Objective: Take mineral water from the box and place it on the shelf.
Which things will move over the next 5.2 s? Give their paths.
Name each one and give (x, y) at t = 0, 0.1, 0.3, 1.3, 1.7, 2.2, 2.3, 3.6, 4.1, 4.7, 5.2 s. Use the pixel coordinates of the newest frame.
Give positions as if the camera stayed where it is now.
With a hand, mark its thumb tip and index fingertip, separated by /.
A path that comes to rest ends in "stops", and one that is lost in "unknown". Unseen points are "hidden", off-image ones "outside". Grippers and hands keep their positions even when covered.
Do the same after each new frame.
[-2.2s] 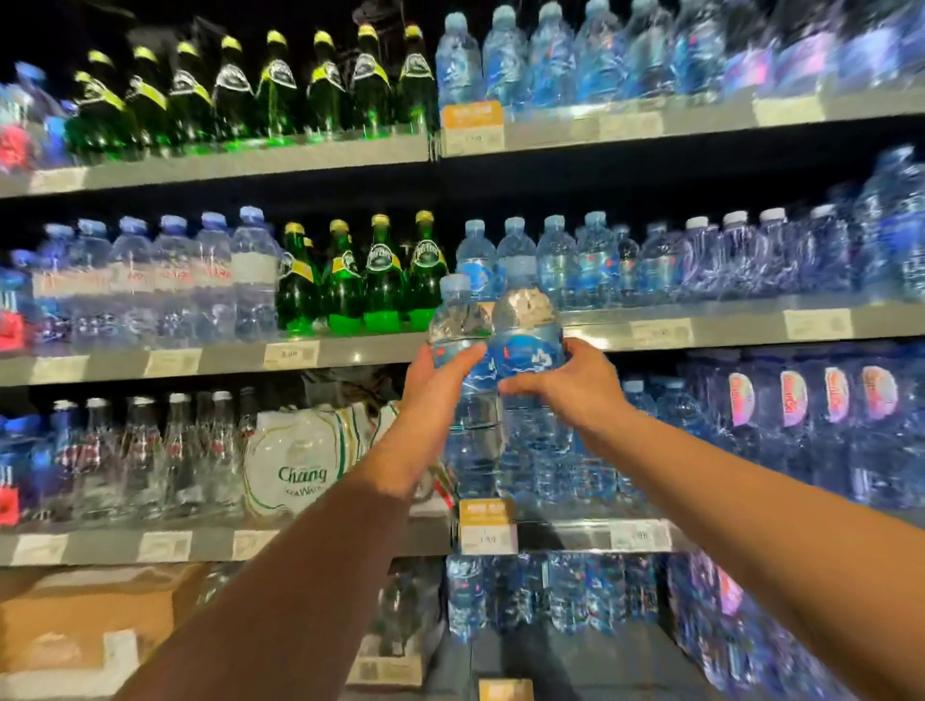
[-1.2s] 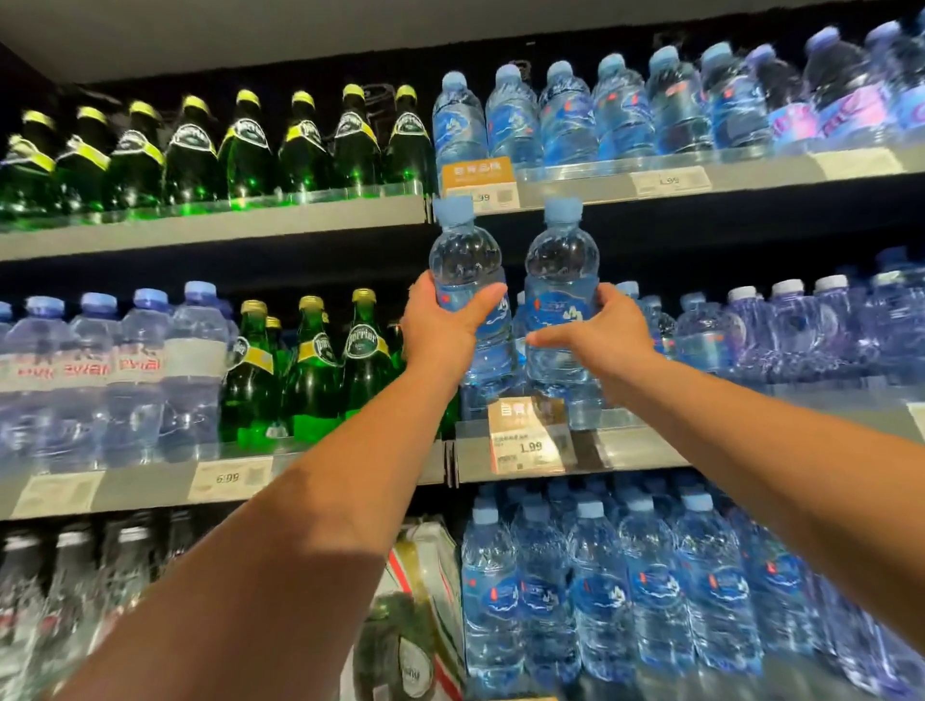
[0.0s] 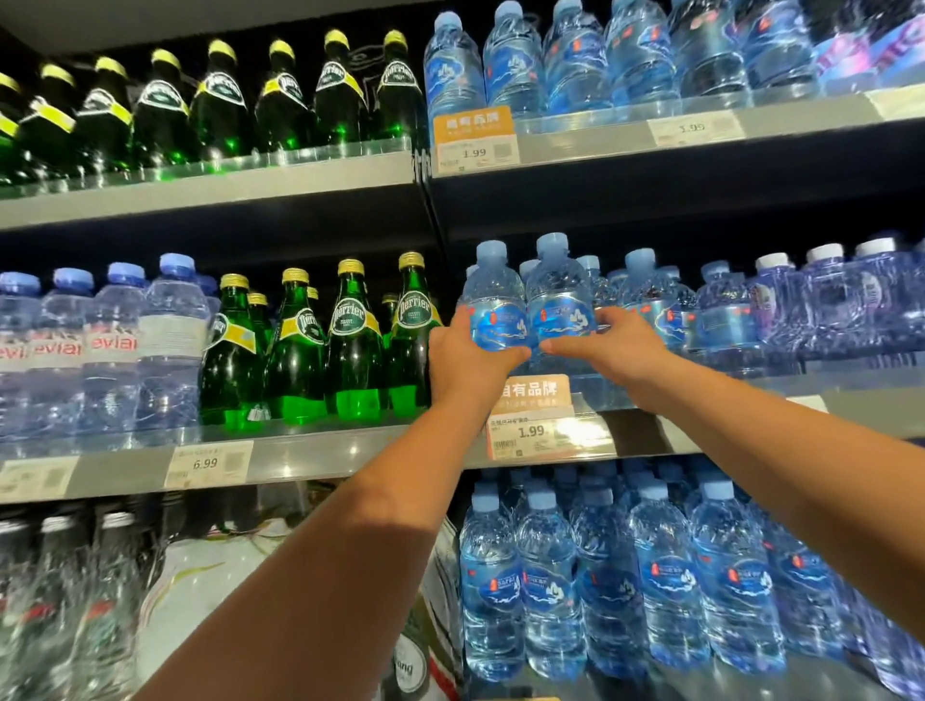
left hand: (529, 344)/(482, 309) (525, 349)/(477, 308) (517, 347)/(468, 330) (511, 368)/(474, 360) (537, 467)/(504, 440) outside/(640, 700) outside unknown
right hand: (542, 339)/(577, 317) (538, 347)/(572, 318) (544, 357)/(572, 339) (554, 368)/(600, 378) (584, 433)/(609, 411) outside outside unknown

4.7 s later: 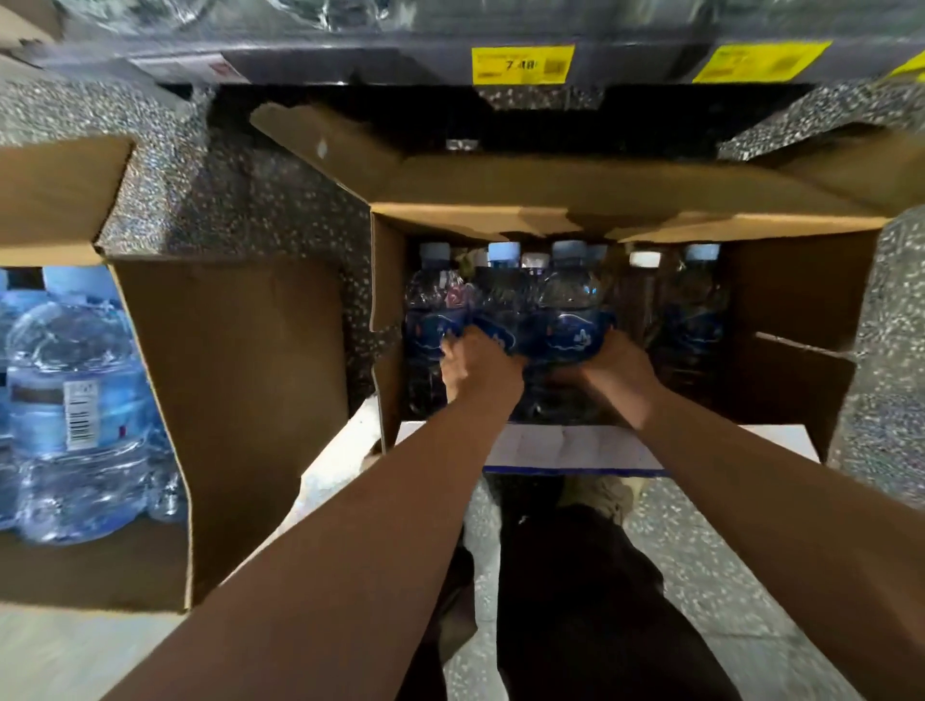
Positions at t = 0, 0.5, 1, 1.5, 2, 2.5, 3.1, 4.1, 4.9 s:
blue-label water bottle: (502, 327) (521, 331) (535, 323) (560, 274) hidden hidden hidden hidden hidden
blue-label water bottle: (569, 331) (588, 333) (611, 324) (789, 301) hidden hidden hidden hidden hidden
left hand: (523, 353)/(474, 335) (543, 354)/(484, 323) (570, 354)/(504, 324) (647, 383)/(533, 290) unknown
right hand: (543, 374)/(566, 339) (552, 382)/(579, 343) (570, 384)/(590, 347) (635, 455)/(682, 335) unknown

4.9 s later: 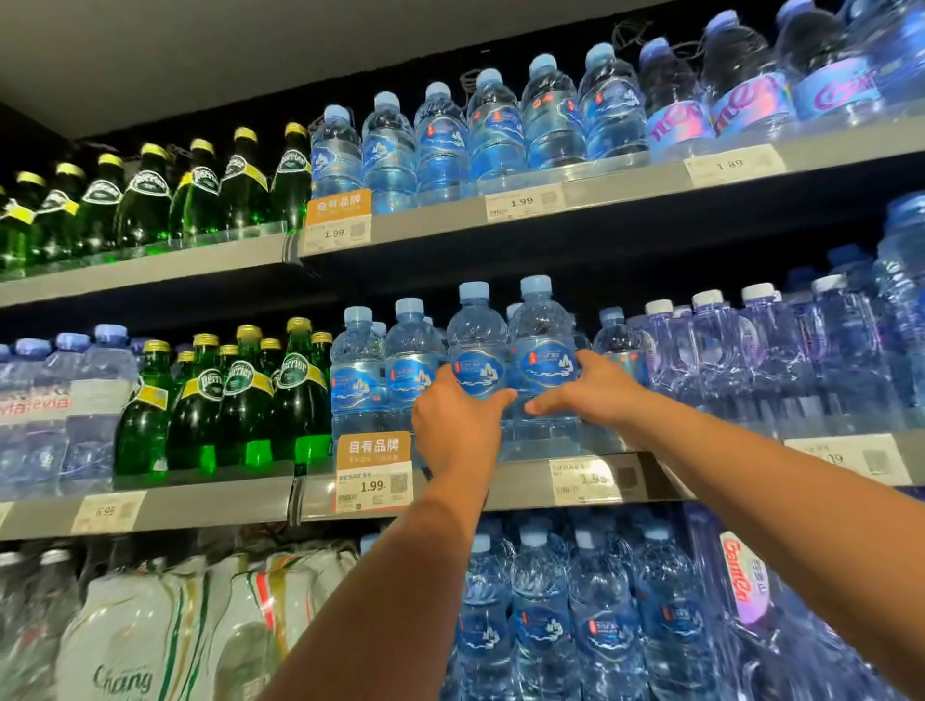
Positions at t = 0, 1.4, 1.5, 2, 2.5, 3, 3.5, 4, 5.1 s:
left hand: (512, 383)/(467, 376) (530, 617)/(507, 588) (549, 693)/(521, 655) outside unknown
right hand: (524, 412)/(546, 382) (658, 633)/(682, 615) outside/(707, 676) outside unknown

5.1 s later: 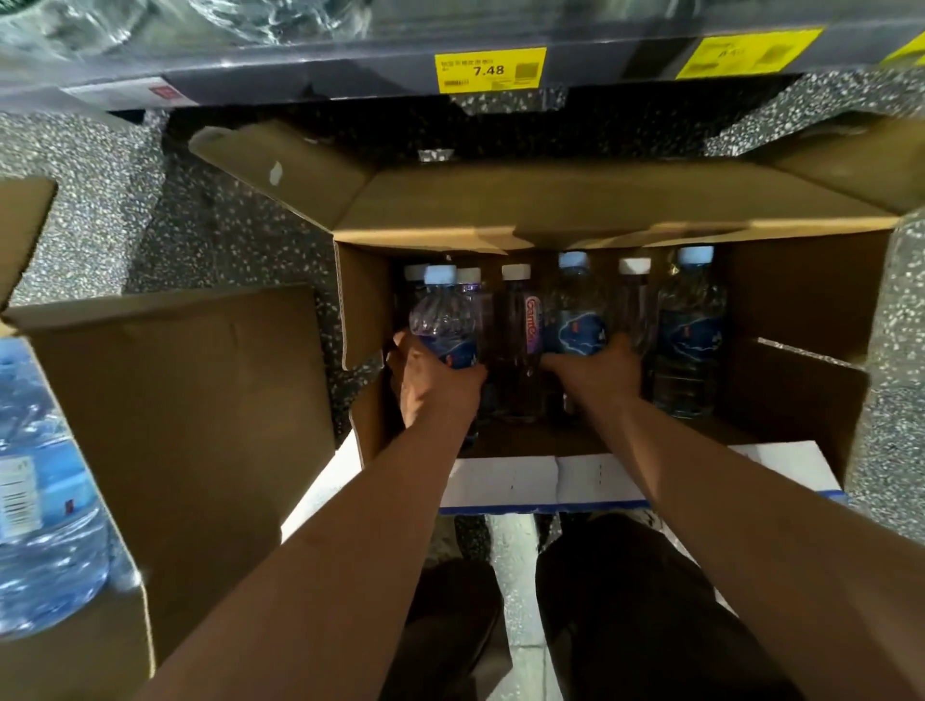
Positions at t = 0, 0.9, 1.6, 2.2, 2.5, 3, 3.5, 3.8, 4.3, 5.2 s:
blue-label water bottle: (445, 347) (479, 400) hidden hidden hidden hidden hidden hidden hidden hidden
blue-label water bottle: (578, 332) (819, 484) hidden hidden hidden hidden hidden hidden hidden hidden
left hand: (483, 361)/(405, 328) (627, 620)/(478, 375) unknown
right hand: (533, 358)/(599, 337) (626, 621)/(649, 475) unknown

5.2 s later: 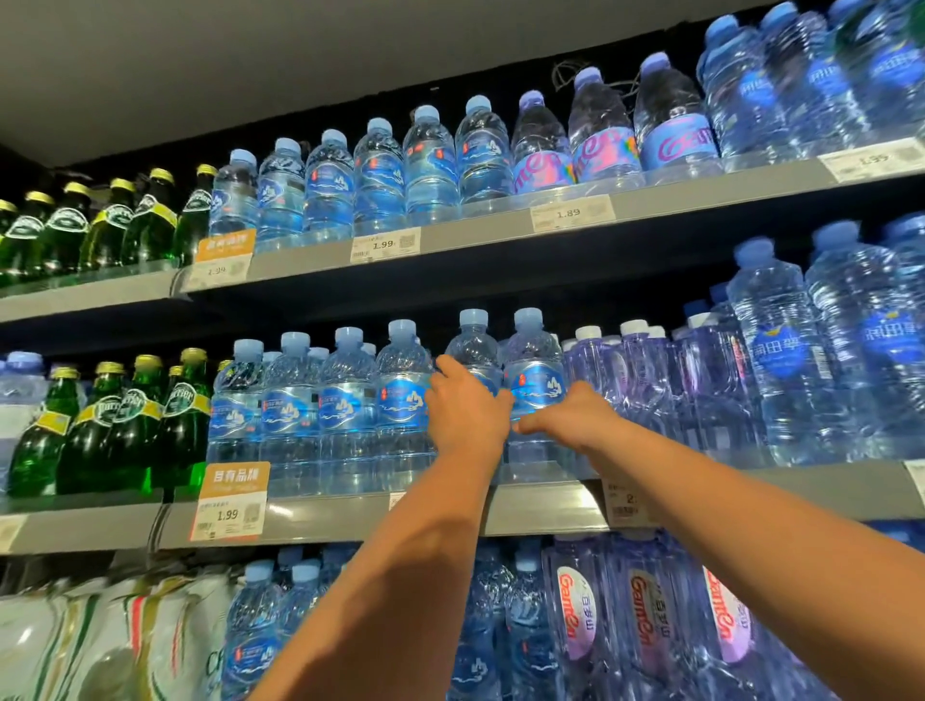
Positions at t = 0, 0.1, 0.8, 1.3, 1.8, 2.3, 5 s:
blue-label water bottle: (474, 387) (471, 392) (466, 396) (464, 400) stops
blue-label water bottle: (533, 387) (531, 389) (529, 390) (517, 391) stops
left hand: (506, 391)/(447, 365) (501, 412)/(447, 366) (488, 432)/(445, 402) (468, 434)/(467, 441) (482, 442)/(471, 454) (487, 423)/(480, 415) unknown
right hand: (510, 427)/(558, 397) (512, 433)/(557, 398) (517, 451)/(546, 421) (523, 439)/(540, 410) (502, 440)/(504, 450) (520, 433)/(515, 447) unknown

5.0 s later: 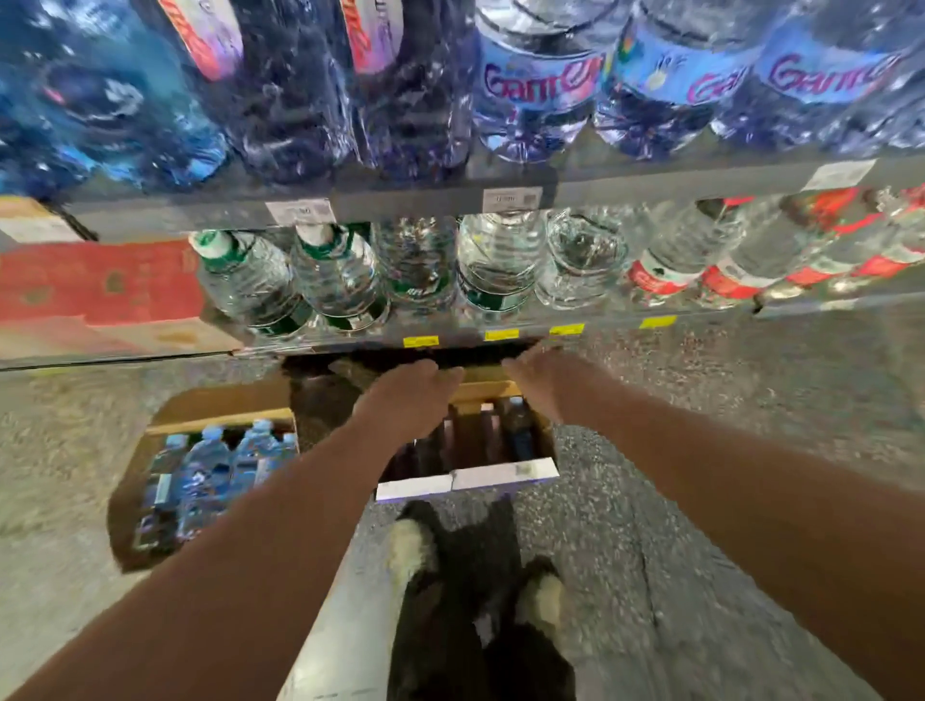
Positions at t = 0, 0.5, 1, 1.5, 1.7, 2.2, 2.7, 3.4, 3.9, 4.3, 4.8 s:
white-capped Ganten water bottle: (491, 434) (491, 434) (491, 434) (484, 437) (482, 431) (469, 409) (450, 297) hidden hidden hidden hidden
blue-label water bottle: (520, 431) (520, 431) (520, 431) (510, 440) (508, 436) (507, 411) (522, 289) hidden hidden hidden hidden
left hand: (445, 372)/(438, 365) (457, 430)/(451, 437) (508, 443)/(483, 442) (495, 447)/(480, 447) (492, 443)/(477, 440) (482, 426)/(473, 421) (491, 309)/(460, 305) unknown
right hand: (510, 359)/(525, 381) (508, 423)/(516, 433) (514, 445)/(524, 444) (497, 460)/(520, 446) (494, 458)/(514, 443) (483, 441)/(509, 425) (482, 350)/(509, 306) unknown

